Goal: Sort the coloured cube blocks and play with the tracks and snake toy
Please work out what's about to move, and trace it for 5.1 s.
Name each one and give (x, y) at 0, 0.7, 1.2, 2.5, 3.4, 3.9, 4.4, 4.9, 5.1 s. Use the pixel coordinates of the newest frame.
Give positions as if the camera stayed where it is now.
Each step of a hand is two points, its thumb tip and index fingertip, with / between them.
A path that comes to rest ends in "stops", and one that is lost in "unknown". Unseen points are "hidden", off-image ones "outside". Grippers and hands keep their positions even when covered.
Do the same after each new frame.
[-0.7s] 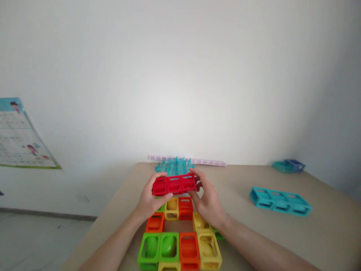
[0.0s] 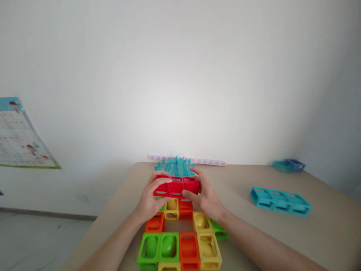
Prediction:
row of red cube blocks: (177, 187) (176, 187) (176, 187) (176, 189) (204, 182) (306, 252) (305, 242) stops
left hand: (172, 195)/(171, 182) (172, 195)/(171, 181) (172, 195)/(170, 180) (172, 198)/(172, 183) (168, 191)/(166, 175) stops
right hand: (184, 190)/(190, 170) (184, 191)/(187, 174) (183, 197)/(186, 176) (184, 191)/(188, 178) (216, 188)/(200, 170) (303, 244)/(278, 215) (274, 210)/(263, 191) (272, 206)/(260, 188) (275, 209)/(261, 191)

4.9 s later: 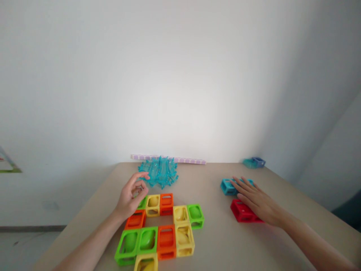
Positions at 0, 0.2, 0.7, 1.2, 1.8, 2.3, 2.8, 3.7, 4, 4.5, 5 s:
row of red cube blocks: (248, 212) (249, 212) (256, 220) (256, 212) stops
row of teal cube blocks: (238, 187) (238, 188) (245, 193) stops
orange cube block: (166, 203) (166, 203) (166, 203) (166, 203) (166, 203) (165, 204) (168, 189) (145, 181) (148, 183) (149, 182) (146, 179)
orange cube block: (135, 220) (135, 220) (135, 220) (135, 220) (135, 220) (135, 220) (135, 220) (135, 220) (136, 219) (138, 221) (168, 174)
left hand: (148, 188)/(148, 176) (147, 188)/(147, 176) (147, 187)/(147, 176) (148, 188)/(148, 177) (148, 189)/(153, 188) (153, 198)/(159, 201) (154, 197)/(158, 199) (149, 183)/(150, 182) (151, 186)/(151, 184) (152, 187)/(149, 185) (150, 183)/(149, 179)
right hand: (238, 195)/(230, 181) (240, 198)/(231, 184) (247, 203)/(239, 186) (247, 201)/(239, 183) (182, 197)/(174, 191) (167, 210)/(165, 201) (165, 198)/(169, 193) (147, 214)/(141, 215) (144, 221)/(144, 218) (147, 217)/(147, 217) (171, 178)/(168, 173)

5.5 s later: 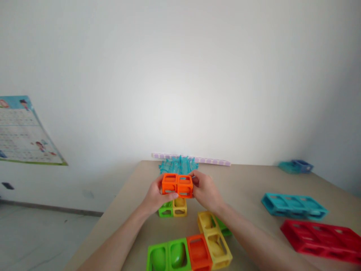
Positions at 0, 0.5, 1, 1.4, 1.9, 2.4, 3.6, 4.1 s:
orange cube block: (170, 184) (163, 181) (171, 188) (175, 191) (175, 191) (172, 188) (157, 181) (158, 181)
orange cube block: (185, 186) (178, 180) (186, 190) (188, 193) (188, 193) (183, 189) (173, 179) (174, 180)
orange cube block: (199, 252) (199, 252) (190, 233) (190, 230) (195, 227) (186, 211) (189, 177) (191, 181)
joined green, green and yellow cubes: (171, 256) (171, 256) (169, 238) (170, 235) stops
yellow cube block: (218, 250) (218, 250) (211, 245) (209, 243) (222, 242) (193, 233) stops
left hand: (178, 194)/(174, 179) (171, 186)/(166, 172) (179, 193)/(172, 182) (185, 198)/(176, 187) (184, 199)/(177, 186) (182, 194)/(174, 184) (166, 183)/(161, 173) (166, 182)/(161, 173)
right hand: (192, 186)/(186, 182) (192, 206)/(192, 198) (193, 249)/(195, 230) (193, 242)/(195, 229) (203, 242)/(198, 227) (196, 227)/(189, 206) (192, 183)/(191, 177) (197, 186)/(194, 178)

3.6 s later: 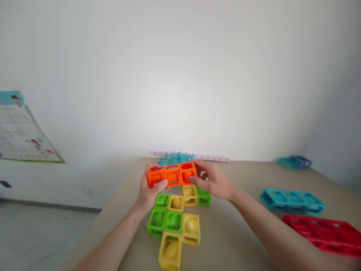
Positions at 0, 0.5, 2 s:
orange cube block: (188, 173) (190, 177) (193, 182)
right hand: (191, 179)/(190, 173) (196, 183)/(193, 174) (189, 189)/(180, 174)

